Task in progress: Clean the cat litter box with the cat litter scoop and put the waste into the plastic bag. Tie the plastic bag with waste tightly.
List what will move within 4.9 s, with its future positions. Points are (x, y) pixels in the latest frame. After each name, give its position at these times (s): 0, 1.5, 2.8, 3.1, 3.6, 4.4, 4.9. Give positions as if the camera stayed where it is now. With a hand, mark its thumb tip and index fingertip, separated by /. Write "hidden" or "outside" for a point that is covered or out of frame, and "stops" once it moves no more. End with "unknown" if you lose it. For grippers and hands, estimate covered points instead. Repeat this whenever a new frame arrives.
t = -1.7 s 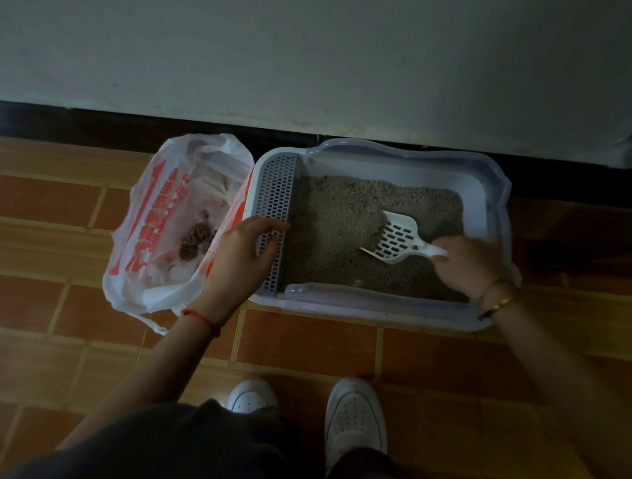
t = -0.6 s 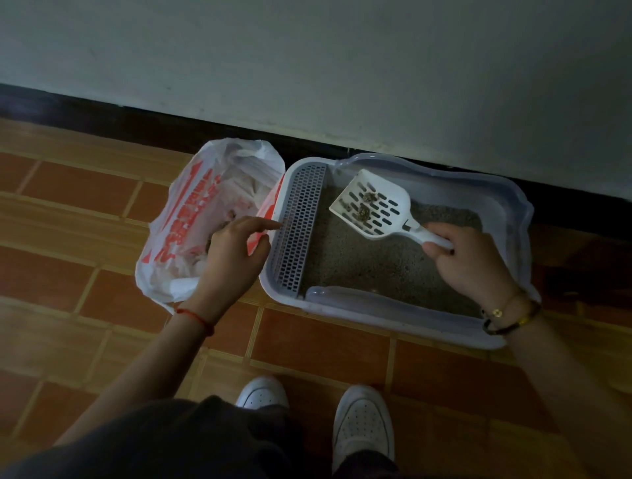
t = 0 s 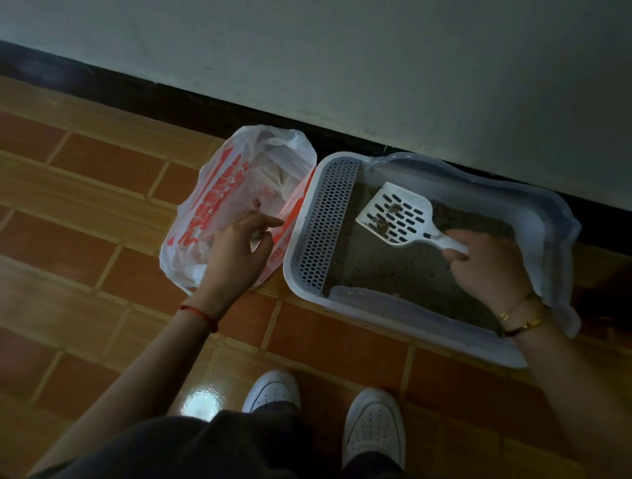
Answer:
white slotted litter scoop: (409, 221) (256, 190) (445, 252) (437, 272) stops
left hand: (268, 231)/(280, 221) (210, 246)/(223, 235) (339, 243)/(352, 234) (324, 241)/(342, 232) (253, 245)/(269, 234) (215, 310)/(203, 272) (217, 304)/(216, 292)
right hand: (451, 247)/(443, 237) (304, 201)/(294, 177) (467, 286)/(468, 291) (473, 259)/(471, 261) (341, 184)/(338, 182) (272, 161)/(273, 142) (282, 161)/(287, 149)

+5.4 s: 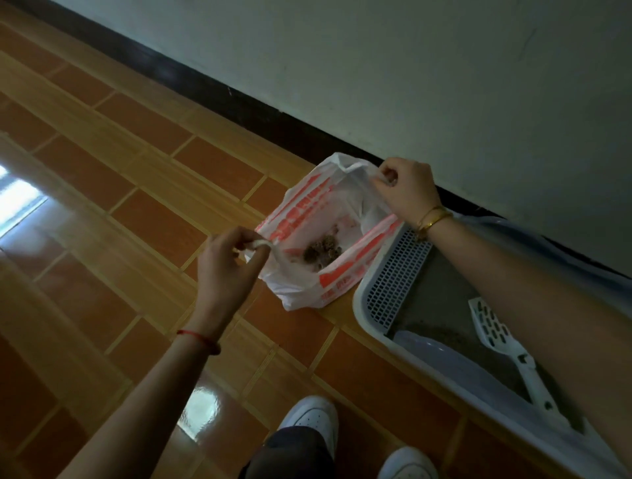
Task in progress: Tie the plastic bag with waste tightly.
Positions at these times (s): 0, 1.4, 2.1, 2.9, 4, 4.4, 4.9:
white plastic bag with red print: (324, 232) (343, 223) (337, 228) (329, 234) (322, 235) (325, 228) (328, 242)
left hand: (265, 246)/(263, 242) (356, 115)/(371, 122) (347, 125)/(348, 137) (326, 121)/(339, 105) (299, 138)/(320, 139) (261, 163)/(285, 174) (250, 202)/(271, 211)
right hand: (371, 177)/(380, 185) (353, 91)/(331, 82) (330, 136)/(332, 126) (352, 104)/(344, 122) (350, 127)/(356, 155) (394, 149)/(397, 176) (416, 192)/(415, 211)

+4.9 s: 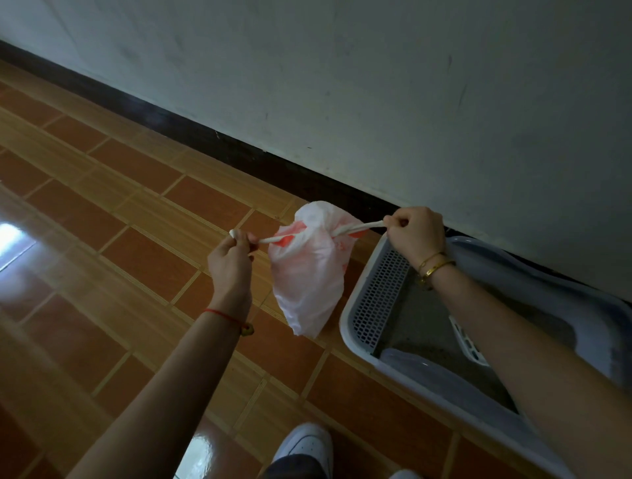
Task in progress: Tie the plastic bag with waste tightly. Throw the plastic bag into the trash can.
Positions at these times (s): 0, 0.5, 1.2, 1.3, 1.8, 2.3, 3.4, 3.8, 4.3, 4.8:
white plastic bag with red print: (311, 267) (316, 272) (312, 269) (311, 269) (323, 241) (331, 173) hidden hidden hidden hidden
left hand: (237, 234)/(257, 241) (234, 250)/(248, 250) (250, 204)/(265, 200) (262, 200)/(271, 195) (300, 175)/(299, 170) (326, 102)/(324, 105) unknown
right hand: (389, 217)/(390, 234) (407, 232)/(404, 246) (379, 195)/(383, 206) (370, 191)/(375, 198) (334, 172)/(336, 180) (348, 80)/(347, 105) unknown

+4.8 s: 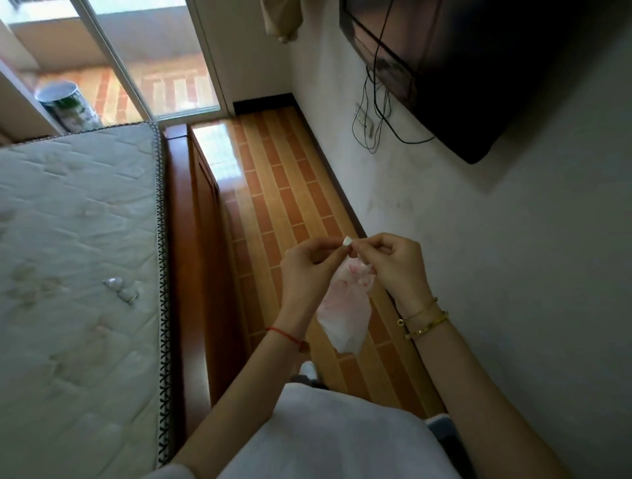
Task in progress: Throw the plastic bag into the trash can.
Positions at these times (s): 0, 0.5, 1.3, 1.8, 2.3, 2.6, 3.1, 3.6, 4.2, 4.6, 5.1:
white plastic bag with red print: (346, 303) (298, 252) (240, 176) (236, 157) (234, 118) (219, 99) (216, 87) (190, 75) (143, 73) (115, 75) (86, 72)
left hand: (348, 247)/(347, 243) (259, 168)/(259, 167) (193, 68)/(193, 69) (194, 43)/(193, 42) (191, 13)/(191, 16) outside outside outside outside outside outside
right hand: (351, 238)/(354, 248) (262, 164)/(267, 172) (196, 66)/(199, 74) (195, 40)/(198, 47) (192, 6)/(193, 10) outside outside outside outside outside outside

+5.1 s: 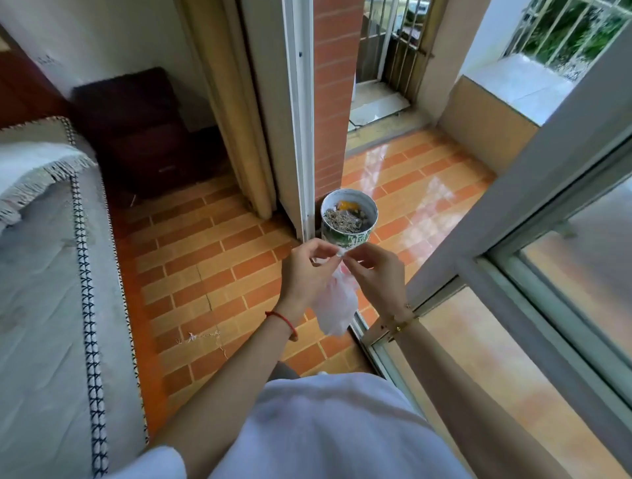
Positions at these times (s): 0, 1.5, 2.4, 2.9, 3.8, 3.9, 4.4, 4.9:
white plastic bag with red print: (335, 296) (341, 180) (346, 192) (343, 198) stops
left hand: (341, 255)/(338, 253) (345, 119)/(345, 119) (344, 136)/(347, 135) (344, 126)/(349, 126) (357, 122)/(362, 126) (354, 124)/(360, 128) (329, 144)/(337, 150) (339, 198)/(348, 206)
right hand: (345, 257)/(345, 260) (353, 115)/(352, 119) (368, 147)/(365, 151) (376, 137)/(374, 138) (394, 139)/(399, 141) (394, 143)/(400, 146) (355, 184)/(366, 189) (333, 254)/(343, 262)

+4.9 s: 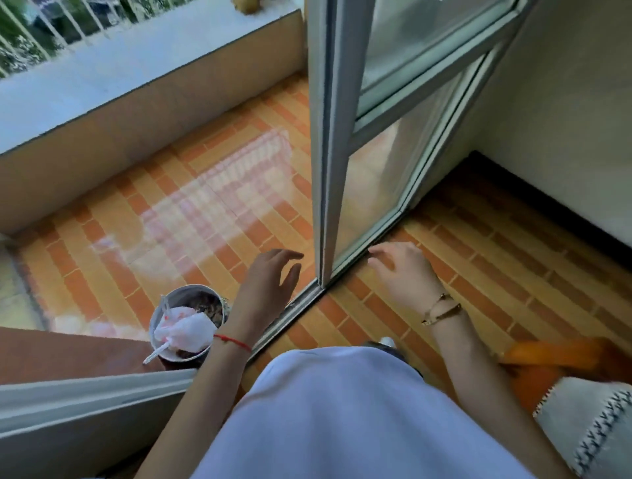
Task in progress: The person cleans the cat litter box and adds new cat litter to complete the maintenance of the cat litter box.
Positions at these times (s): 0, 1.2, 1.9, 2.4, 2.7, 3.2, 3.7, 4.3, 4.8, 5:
left hand: (297, 265)/(300, 257) outside outside outside outside outside outside unknown
right hand: (373, 256)/(370, 249) outside outside outside outside outside outside unknown

